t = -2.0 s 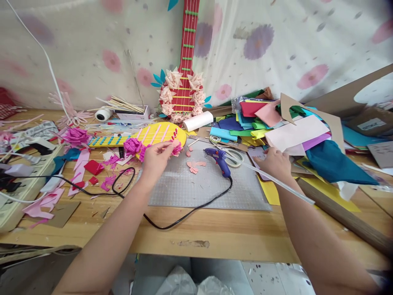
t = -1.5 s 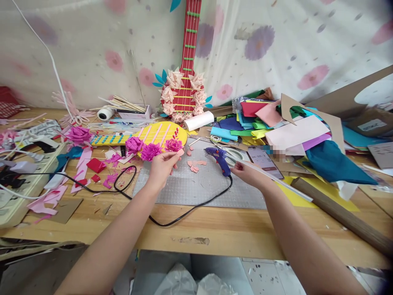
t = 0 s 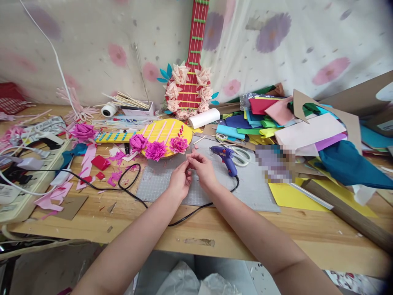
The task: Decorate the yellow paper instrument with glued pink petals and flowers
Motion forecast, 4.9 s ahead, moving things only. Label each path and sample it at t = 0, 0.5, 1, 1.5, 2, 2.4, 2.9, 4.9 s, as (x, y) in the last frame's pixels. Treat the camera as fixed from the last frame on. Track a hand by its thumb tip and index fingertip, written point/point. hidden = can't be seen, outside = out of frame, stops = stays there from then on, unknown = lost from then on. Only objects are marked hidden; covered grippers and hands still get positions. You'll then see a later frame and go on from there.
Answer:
small pink paper petal: (187, 158) (187, 160) (178, 153) (178, 152) hidden hidden hidden hidden
left hand: (191, 161)/(193, 160) (181, 153)/(180, 125) (183, 147)/(178, 117) (182, 147)/(178, 119) (174, 151)/(178, 125) (174, 153)/(179, 129) (175, 149)/(180, 129) (201, 163)/(199, 157)
right hand: (188, 157)/(190, 157) (184, 157)/(194, 154) (176, 153)/(185, 149) (177, 151)/(187, 147) (181, 150)/(190, 147) (184, 150)/(194, 147) (186, 151)/(192, 148) (228, 164)/(235, 163)

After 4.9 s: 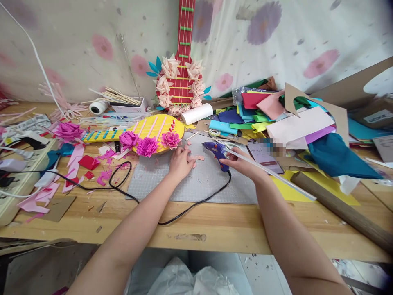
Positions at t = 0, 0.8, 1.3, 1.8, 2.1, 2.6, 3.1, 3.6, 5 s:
right hand: (220, 160)/(227, 158) (215, 152)/(217, 155) (217, 153)/(218, 161) (210, 160)/(216, 169) (210, 160)/(216, 169) (210, 160)/(216, 169) (209, 160)/(215, 168) (214, 149)/(216, 155) (190, 149)/(194, 152)

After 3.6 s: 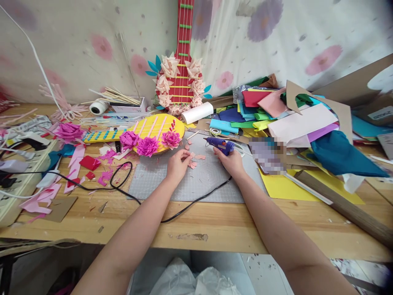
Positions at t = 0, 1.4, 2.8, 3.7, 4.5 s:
small pink paper petal: (191, 154) (190, 150) (170, 153) hidden hidden
left hand: (193, 156)/(191, 157) (190, 162)/(186, 152) (170, 141)/(174, 118) (169, 140)/(174, 119) (167, 144)/(174, 123)
right hand: (214, 148)/(217, 154) (190, 148)/(194, 151) (174, 159)/(171, 153) (170, 157)/(167, 146) (172, 153)/(175, 147)

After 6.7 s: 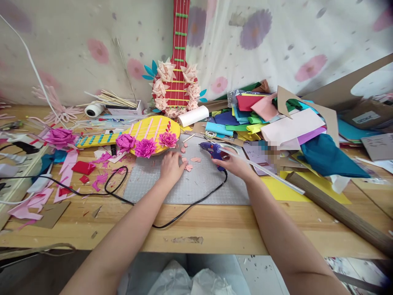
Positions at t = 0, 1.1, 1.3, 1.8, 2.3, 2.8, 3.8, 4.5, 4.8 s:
blue hot glue gun: (214, 151) (219, 146) (224, 144) (220, 146) (216, 148) (212, 152) (212, 152) (209, 156) (209, 156)
left hand: (186, 162)/(182, 159) (187, 159)/(189, 152) (187, 159)/(187, 153) (185, 158)/(188, 155) (185, 156)/(186, 154) (186, 158)/(185, 158) (186, 158)/(183, 154) (188, 158)/(180, 153) (188, 158)/(179, 153)
right hand: (214, 160)/(217, 153) (214, 151)/(215, 151) (218, 149)/(218, 148) (215, 151)/(215, 152) (213, 153)/(212, 156) (208, 157)/(209, 160) (209, 157)/(209, 161) (206, 161)/(211, 169) (206, 161)/(212, 169)

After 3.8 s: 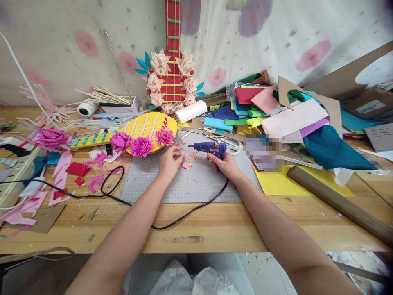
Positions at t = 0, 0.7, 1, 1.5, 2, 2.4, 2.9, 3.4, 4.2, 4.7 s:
small pink paper petal: (184, 153) (185, 154) (185, 154) (184, 154) (184, 154) (185, 155) (185, 154) (185, 145) (182, 139) (184, 139)
left hand: (184, 155)/(180, 152) (186, 155)/(177, 151) (186, 156)/(177, 150) (187, 156)/(178, 151) (188, 156)/(178, 151) (188, 156)/(178, 150) (186, 155)/(184, 155) (189, 146)/(185, 147) (184, 141)/(182, 141) (179, 142)/(169, 120)
right hand: (207, 153)/(208, 157) (204, 158)/(210, 166) (204, 158)/(211, 165) (204, 158)/(209, 165) (203, 158)/(210, 165) (204, 158)/(210, 165) (211, 147)/(215, 152) (216, 154)/(225, 153) (183, 138)/(186, 142) (186, 135)/(190, 136)

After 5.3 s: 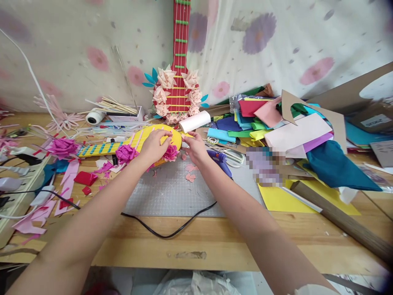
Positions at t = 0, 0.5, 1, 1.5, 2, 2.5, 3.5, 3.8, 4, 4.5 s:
small pink paper petal: (184, 139) (186, 150) (180, 152) (178, 151) (176, 151) (177, 150) hidden hidden hidden hidden
left hand: (170, 139)/(173, 136) (177, 164)/(180, 163) (170, 164)/(171, 167) (170, 166)/(171, 167) (169, 166)/(170, 166) (169, 165)/(171, 166) (191, 174)/(198, 170) (187, 170)/(188, 167) (189, 168)/(186, 169) (186, 167)/(185, 167)
right hand: (183, 135)/(190, 133) (189, 149)/(192, 143) (180, 158)/(180, 151) (178, 159)/(177, 152) (174, 159)/(174, 152) (178, 160)/(176, 152) (197, 166)/(198, 166) (213, 180)/(215, 186) (224, 171)/(231, 175) (213, 161)/(217, 166)

